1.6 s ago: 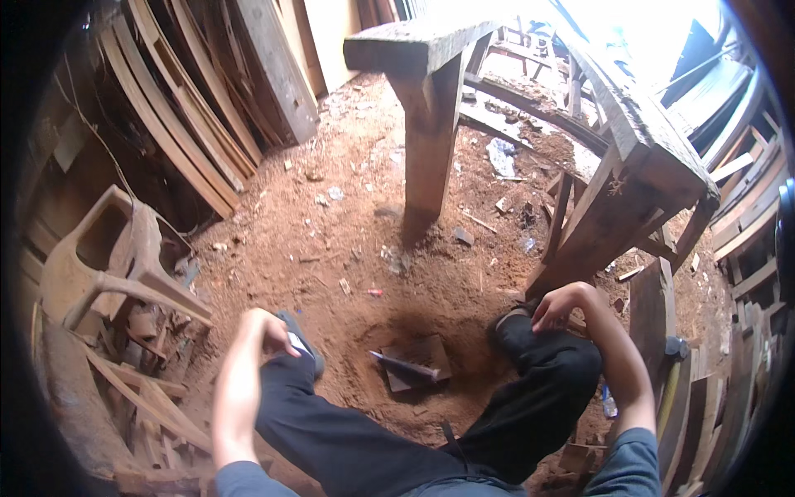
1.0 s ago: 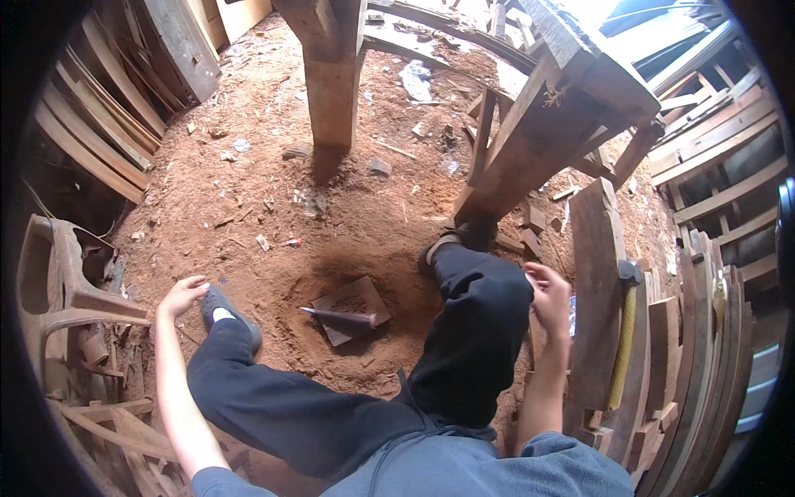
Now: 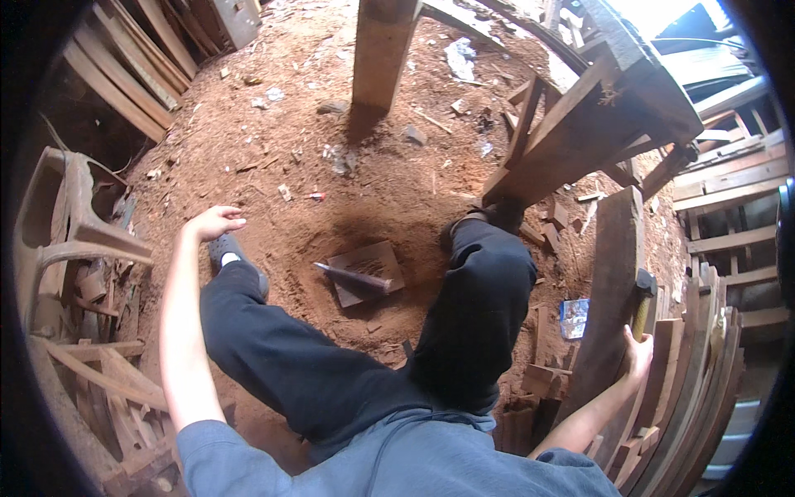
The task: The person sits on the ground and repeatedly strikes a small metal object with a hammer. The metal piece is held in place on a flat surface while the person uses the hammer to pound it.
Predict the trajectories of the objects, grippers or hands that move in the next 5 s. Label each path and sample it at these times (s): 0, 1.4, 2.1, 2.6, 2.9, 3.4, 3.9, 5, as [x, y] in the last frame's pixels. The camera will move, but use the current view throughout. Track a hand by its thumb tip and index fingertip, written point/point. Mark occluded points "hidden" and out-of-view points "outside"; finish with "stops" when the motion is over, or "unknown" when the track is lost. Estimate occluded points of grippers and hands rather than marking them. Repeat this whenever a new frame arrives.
yellow-handled hammer: [638, 324] [639, 318] [633, 272] [479, 270] [410, 288] [410, 294] [411, 295] [416, 300]
wooden-handled chisel: [355, 278] [355, 278] [355, 278] [355, 278] [355, 278] [355, 278] [352, 278] [347, 259]
left hand: [244, 225]/[242, 214] [240, 230]/[237, 218] [232, 237]/[231, 226] [226, 240]/[226, 227] [218, 255]/[216, 243] [246, 238]/[239, 219] [370, 290]/[375, 277] [364, 269]/[360, 254]
right hand: [626, 328]/[640, 337] [629, 322]/[633, 334] [609, 276]/[614, 269] [470, 296]/[472, 290] [408, 295]/[414, 297] [409, 304]/[415, 308] [411, 305]/[414, 305] [415, 307]/[418, 309]

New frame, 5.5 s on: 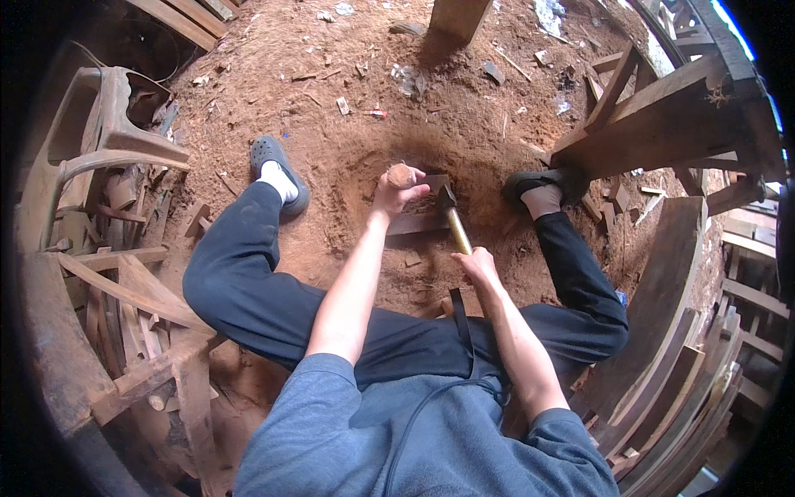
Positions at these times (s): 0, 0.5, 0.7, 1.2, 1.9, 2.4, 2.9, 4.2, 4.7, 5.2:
yellow-handled hammer: [462, 242] [499, 211] [475, 217] [469, 227] [458, 228] [454, 225] [447, 227] [520, 200] [459, 216] [527, 216]
wooden-handled chisel: [400, 184] [413, 186] [417, 186] [416, 190] [416, 188] [417, 185] [411, 185] [418, 182] [418, 187] [428, 186]
left hand: [427, 187]/[413, 181] [440, 188]/[421, 186] [443, 192]/[428, 182] [442, 196]/[429, 180] [436, 196]/[435, 173] [439, 194]/[437, 176] [443, 189]/[429, 182] [440, 187]/[427, 179] [440, 188]/[435, 179] [442, 189]/[437, 183]
right hand: [455, 257]/[466, 263] [488, 240]/[492, 240] [471, 246]/[480, 240] [468, 259]/[477, 251] [458, 256]/[467, 251] [454, 255]/[467, 250] [443, 255]/[456, 250] [490, 242]/[501, 236] [470, 240]/[472, 233] [501, 224]/[503, 220]

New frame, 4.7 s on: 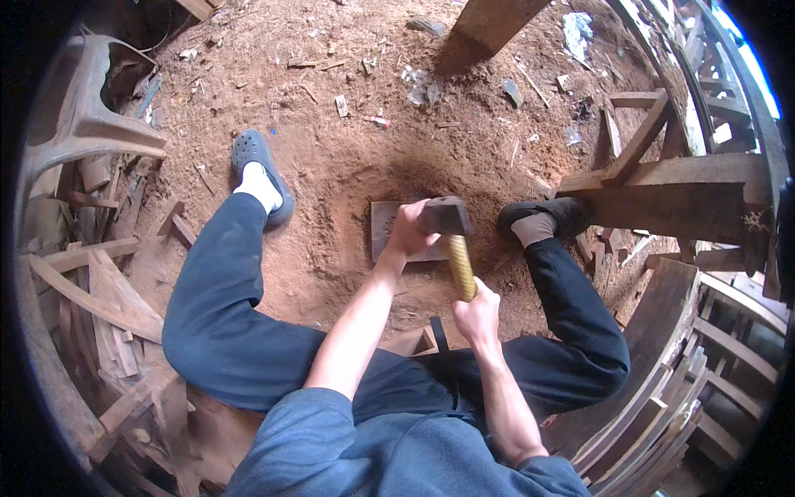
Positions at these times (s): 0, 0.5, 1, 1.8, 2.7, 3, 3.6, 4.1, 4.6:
yellow-handled hammer: [461, 267] [538, 292] [632, 352] [517, 281] [507, 279] [511, 279] [498, 279] [449, 275] [441, 288]
wooden-handled chisel: [419, 224] [430, 224] [435, 225] [439, 239] [383, 210] [383, 213] [410, 223] [402, 225] [400, 229]
left hand: [442, 224]/[438, 215] [443, 225]/[439, 218] [449, 227]/[443, 217] [452, 237]/[451, 230] [410, 219]/[402, 212] [411, 224]/[399, 212] [433, 233]/[422, 223] [425, 222]/[423, 216] [424, 226]/[420, 221]
right hand: [470, 295]/[472, 287] [509, 295]/[512, 291] [546, 309]/[552, 306] [495, 310]/[504, 308] [487, 309]/[495, 307] [488, 310]/[497, 307] [484, 317]/[487, 306] [456, 314]/[462, 301] [433, 316]/[448, 308]

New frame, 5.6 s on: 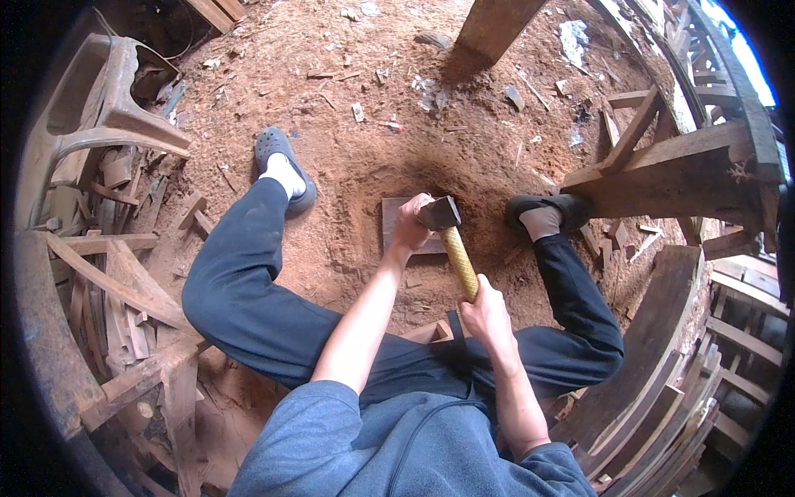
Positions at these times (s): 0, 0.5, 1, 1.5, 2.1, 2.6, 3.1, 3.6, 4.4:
yellow-handled hammer: [461, 266] [456, 265] [467, 261] [661, 284] [667, 302] [642, 259] [559, 247] [490, 263] [532, 286]
wooden-handled chisel: [419, 219] [418, 215] [423, 215] [434, 220] [435, 219] [439, 222] [441, 226] [441, 224] [449, 245]
left hand: [440, 216]/[435, 209] [444, 219]/[436, 204] [438, 214]/[437, 205] [451, 221]/[442, 212] [450, 221]/[443, 214] [454, 225]/[448, 217] [452, 227]/[449, 220] [454, 225]/[446, 221] [462, 245]/[459, 240]
right hand: [467, 299]/[475, 288] [464, 298]/[472, 289] [456, 288]/[468, 285] [570, 283]/[584, 291] [576, 282]/[591, 289] [569, 282]/[578, 283] [535, 285]/[540, 283] [486, 291]/[489, 285] [515, 314]/[517, 311]

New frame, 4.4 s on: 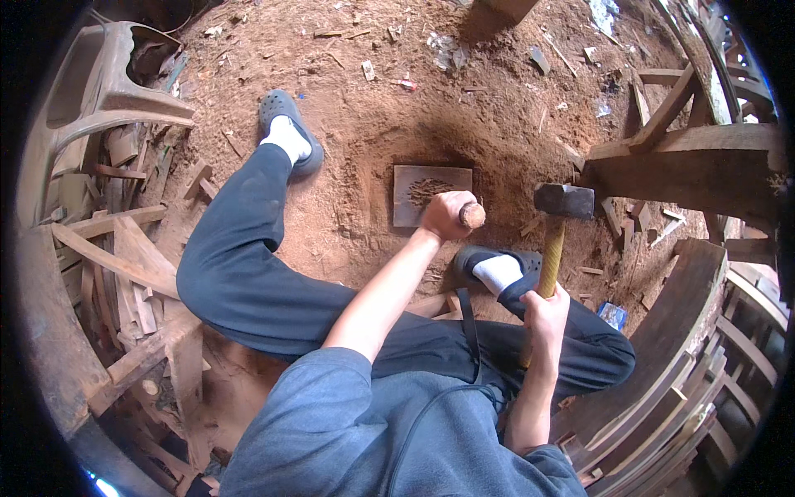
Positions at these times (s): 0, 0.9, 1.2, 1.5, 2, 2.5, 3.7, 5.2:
yellow-handled hammer: [549, 266] [549, 271] [549, 272] [545, 273] [543, 272] [542, 264] [505, 244] [487, 229]
wooden-handled chisel: [462, 214] [437, 198] [463, 218] [414, 180] [433, 192] [442, 192] [465, 189] [451, 178]
left hand: [477, 215]/[473, 209] [454, 214]/[451, 197] [475, 220]/[475, 213] [448, 176]/[435, 178] [463, 195]/[450, 193] [469, 203]/[456, 196] [480, 187]/[480, 180] [477, 187]/[474, 172]
right hand: [528, 295]/[530, 292] [527, 298]/[532, 295] [527, 298]/[534, 297] [524, 298]/[532, 298] [524, 298]/[530, 297] [524, 297]/[525, 286] [493, 286]/[495, 268] [475, 263]/[490, 261]

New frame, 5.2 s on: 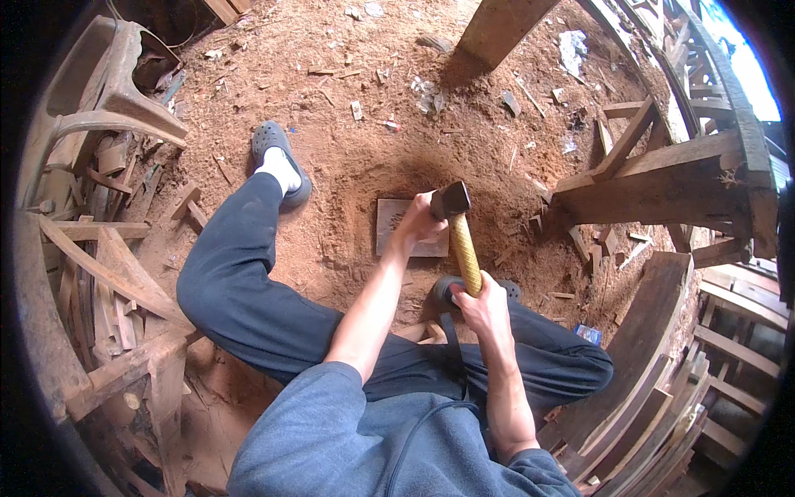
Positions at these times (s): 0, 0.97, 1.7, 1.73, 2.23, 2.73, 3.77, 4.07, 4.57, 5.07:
yellow-handled hammer: [466, 255] [488, 266] [501, 257] [516, 257] [469, 265] [474, 260] [538, 274] [506, 259] [528, 296] [524, 291]
wooden-handled chisel: [431, 211] [443, 211] [447, 219] [455, 216] [448, 216] [438, 215] [442, 219] [439, 218] [446, 236] [447, 245]
left hand: [455, 219]/[453, 206] [470, 215]/[457, 204] [468, 213]/[468, 207] [466, 213]/[467, 207] [464, 220]/[463, 216] [464, 220]/[451, 209] [460, 222]/[451, 211] [457, 220]/[448, 211] [465, 240]/[459, 228] [463, 244]/[458, 238]
right hand: [456, 286]/[470, 284] [469, 297]/[471, 296] [503, 285]/[507, 284] [510, 288]/[516, 288] [470, 295]/[472, 288] [473, 283]/[473, 282] [494, 276]/[499, 276] [491, 299]/[496, 295] [508, 320]/[513, 320] [506, 316]/[510, 316]

